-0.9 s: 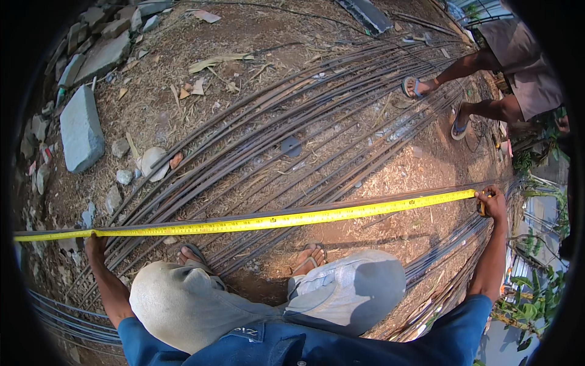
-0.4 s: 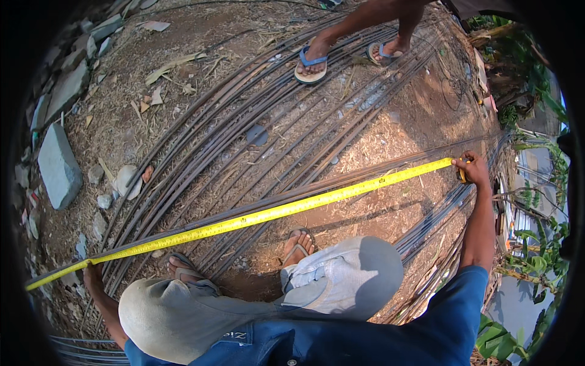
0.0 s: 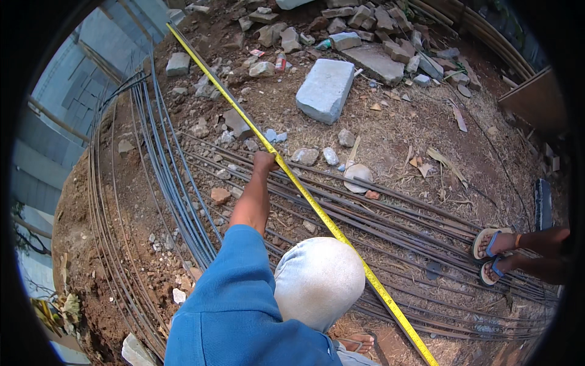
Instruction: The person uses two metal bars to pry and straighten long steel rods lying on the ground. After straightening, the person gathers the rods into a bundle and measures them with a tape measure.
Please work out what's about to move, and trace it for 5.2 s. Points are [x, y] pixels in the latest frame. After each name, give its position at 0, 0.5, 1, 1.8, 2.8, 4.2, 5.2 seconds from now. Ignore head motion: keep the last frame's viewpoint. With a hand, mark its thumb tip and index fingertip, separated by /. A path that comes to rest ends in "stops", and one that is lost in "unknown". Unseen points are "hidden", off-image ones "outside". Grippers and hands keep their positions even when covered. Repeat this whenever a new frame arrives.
yellow tape measure: [306, 195] [293, 177] [351, 251] [343, 234] [334, 268] outside outside
bundle of long steel rods: [304, 199] [290, 180] [353, 248] [340, 237] [343, 263] outside outside
left hand: [277, 153]/[275, 158] [278, 154]/[275, 158] [269, 149]/[269, 153] [270, 152]/[269, 155] [269, 157]/[266, 163] [361, 310]/[359, 314] [356, 316]/[355, 319]
right hand: outside outside outside outside [369, 191]/[372, 185] [344, 334]/[344, 334] outside

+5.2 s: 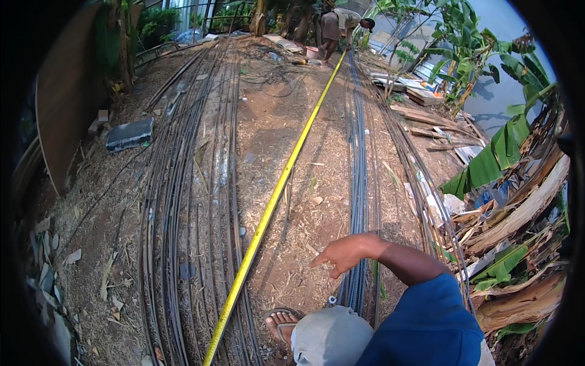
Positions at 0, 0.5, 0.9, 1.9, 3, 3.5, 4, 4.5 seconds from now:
yellow tape measure: [276, 195] [276, 196] [266, 213] [262, 226] outside outside outside outside
bundle of long steel rods: [280, 199] [280, 200] [271, 216] [266, 230] outside outside outside outside
left hand: [264, 319]/[270, 313] [265, 321]/[271, 314] [264, 320]/[271, 313] [266, 321]/[273, 314] outside outside outside outside
right hand: [332, 279]/[311, 261] [320, 289]/[301, 275] [244, 307]/[232, 299] [237, 289]/[231, 279] [240, 282]/[235, 274] [242, 279]/[234, 272] [242, 283]/[237, 275] [240, 284]/[237, 276]

